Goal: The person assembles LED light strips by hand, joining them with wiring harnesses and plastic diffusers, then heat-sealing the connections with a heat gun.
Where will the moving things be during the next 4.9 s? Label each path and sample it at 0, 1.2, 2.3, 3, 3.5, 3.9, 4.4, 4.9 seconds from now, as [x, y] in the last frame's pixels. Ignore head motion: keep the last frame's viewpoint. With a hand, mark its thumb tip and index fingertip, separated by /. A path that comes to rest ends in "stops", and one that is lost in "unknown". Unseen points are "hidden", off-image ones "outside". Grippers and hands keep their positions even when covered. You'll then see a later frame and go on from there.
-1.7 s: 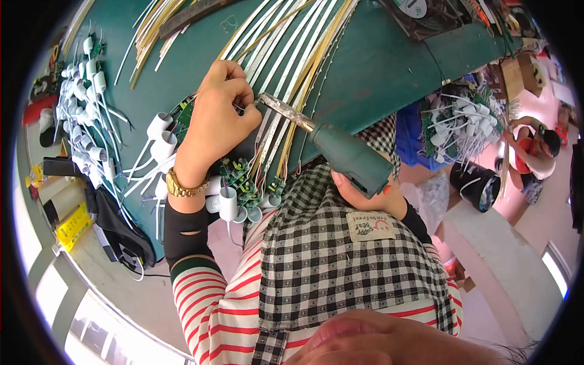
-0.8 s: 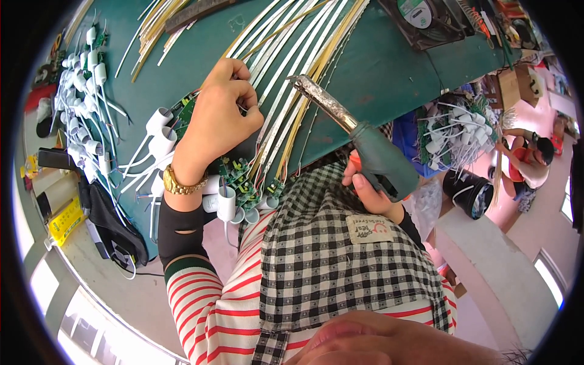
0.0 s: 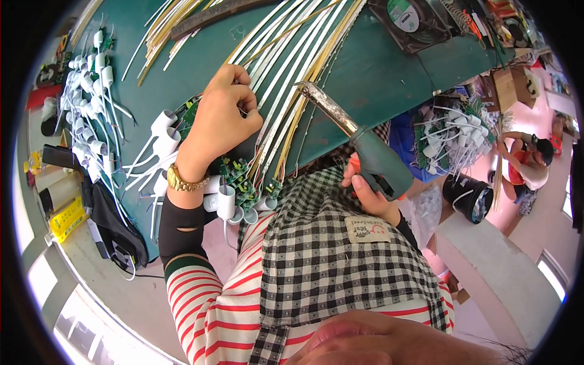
dark green soldering gun: [369, 148] [381, 153] [410, 154] [405, 148] [389, 139] [387, 143] [335, 132] [294, 127]
white end cap with circuit board and cable: hidden hidden hidden hidden hidden [95, 44] [141, 148] [148, 151]
long white LED strip: hidden [244, 40] [244, 40] [263, 24] [251, 53] stops
left hand: [251, 112]/[247, 110] [192, 106]/[187, 90] [197, 132]/[190, 128] [222, 83]/[211, 89] [113, 28]/[101, 29] [114, 32]/[112, 32] [181, 112]/[180, 112] [196, 122]/[195, 122]
right hand: [351, 178]/[350, 169] [361, 181]/[361, 164] [384, 185]/[389, 157] [377, 181]/[380, 155] [369, 169]/[367, 149] [365, 172]/[365, 150] [327, 173]/[319, 150] [290, 172]/[288, 160]

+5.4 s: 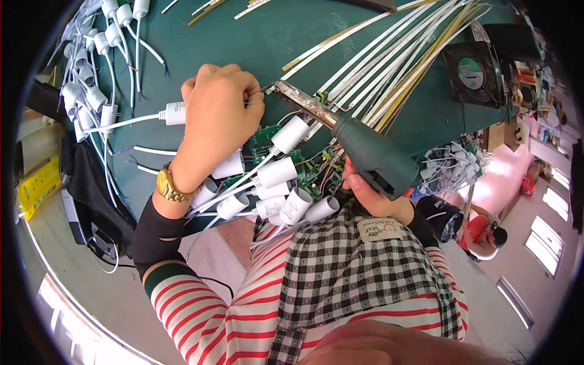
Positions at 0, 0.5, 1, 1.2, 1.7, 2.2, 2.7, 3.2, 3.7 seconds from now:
dark green soldering gun: [354, 139] [351, 141] [383, 136] [382, 135] [389, 133] [373, 129] [371, 125] [358, 136] [354, 138]
right hand: [349, 178]/[346, 166] [348, 176]/[346, 173] [365, 178]/[359, 156] [364, 177]/[358, 150] [370, 178]/[366, 154] [357, 173]/[351, 151] [358, 169]/[353, 149] [354, 176]/[350, 160] [350, 179]/[349, 165]

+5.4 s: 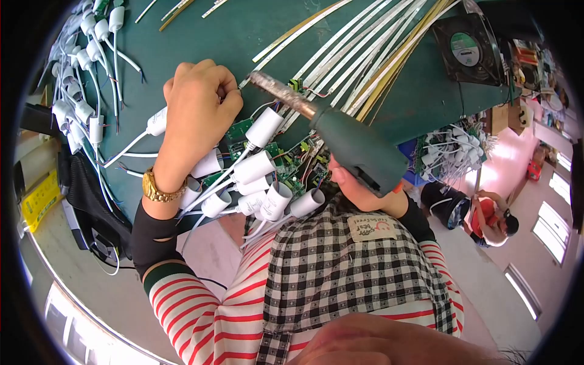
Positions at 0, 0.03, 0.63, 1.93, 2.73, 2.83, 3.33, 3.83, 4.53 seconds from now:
dark green soldering gun: [336, 130] [339, 128] [375, 128] [411, 130] [378, 118] [370, 114] [335, 126] [324, 130] [401, 129]
white end cap with circuit board and cable: [160, 121] [160, 121] [162, 121] [212, 117] [167, 135] [167, 135] [160, 132] [151, 133] [149, 133]
left hand: [229, 93]/[225, 94] [229, 93]/[225, 94] [226, 96]/[224, 98] [214, 112]/[215, 89] [227, 91]/[223, 89] [226, 91]/[223, 90] [226, 97]/[222, 95] stops
right hand: [330, 177]/[328, 157] [331, 177]/[330, 159] [357, 169]/[349, 141] [386, 163]/[382, 137] [361, 162]/[354, 133] [355, 160]/[347, 133] [332, 174]/[328, 154] [328, 170]/[326, 162] [378, 167]/[377, 138]

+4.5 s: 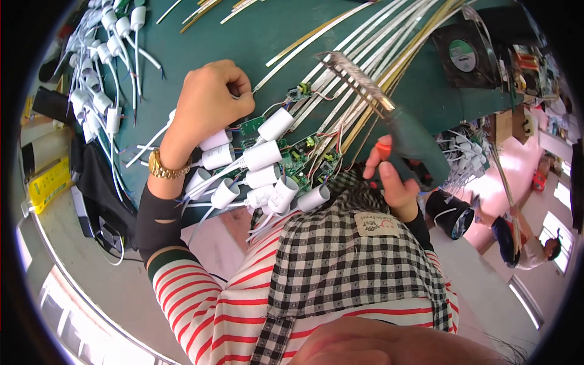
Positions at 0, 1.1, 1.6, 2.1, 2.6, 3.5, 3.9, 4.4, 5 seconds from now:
dark green soldering gun: [403, 130] [495, 169] [483, 168] [479, 168] [476, 174] [477, 167] [504, 138] [499, 109] [506, 88]
white end cap with circuit board and cable: [173, 116] [225, 98] [193, 111] [221, 102] [250, 94] stops
white end cap with circuit board and cable: hidden hidden hidden hidden hidden hidden [70, 51] [151, 24] [143, 31]
long white LED strip: [306, 42] [306, 42] [336, 17] [332, 25] [357, 18] [357, 18] hidden hidden hidden
left hand: [244, 95]/[241, 91] [231, 93]/[228, 88] [227, 91]/[248, 72] [232, 58]/[242, 46] [163, 36]/[170, 22] outside [73, 39]/[73, 34] [158, 18]/[153, 12] [148, 30]/[149, 18]
right hand: [382, 165]/[381, 138] [492, 160]/[490, 151] [479, 170]/[476, 161] [475, 167]/[473, 159] [476, 173]/[474, 163] [476, 167]/[475, 160] [497, 130]/[495, 125] [503, 107]/[501, 101] [508, 89]/[507, 84]

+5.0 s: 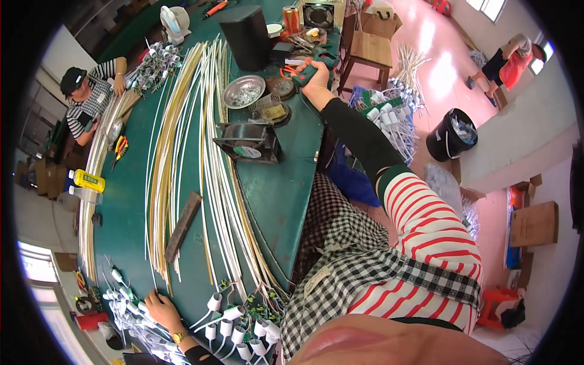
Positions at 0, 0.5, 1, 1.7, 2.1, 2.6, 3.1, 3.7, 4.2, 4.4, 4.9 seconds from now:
dark green soldering gun: [312, 64] [342, 75] [353, 109] [344, 162] [289, 193] [273, 208] [290, 200] [291, 197] [268, 215] [265, 216] [258, 235]
white end cap with circuit board and cable: [157, 299] hidden hidden hidden hidden [199, 312] [197, 298] [198, 307] [198, 315] stops
left hand: [159, 297]/[153, 291] [156, 299]/[155, 298] [109, 338]/[113, 338] [209, 277]/[209, 276] [215, 284]/[213, 282] [213, 275]/[208, 272] [209, 275]/[210, 281] [194, 279]/[195, 279] [213, 281]/[211, 280] [216, 282]/[214, 282] [218, 281]/[216, 280]
right hand: [313, 62]/[308, 62] [336, 89]/[329, 84] [348, 131]/[338, 121] [349, 192]/[331, 175] [302, 225]/[286, 209] [289, 238]/[273, 226] [304, 232]/[289, 220] [304, 228]/[290, 216] [285, 246]/[270, 233] [282, 247]/[269, 235] [277, 264]/[264, 252]

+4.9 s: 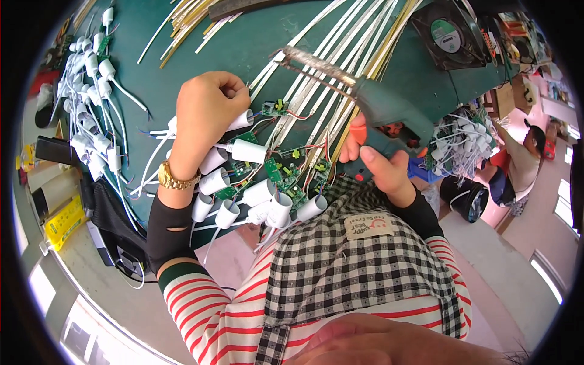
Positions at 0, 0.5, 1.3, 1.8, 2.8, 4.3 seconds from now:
dark green soldering gun: [374, 100] [337, 114] [323, 115] [340, 112] [376, 113] [337, 109]
right hand: [360, 151]/[352, 120] [339, 164]/[333, 145] [331, 157]/[334, 144] [339, 163]/[338, 144] [362, 163]/[357, 147] [341, 158]/[333, 140]

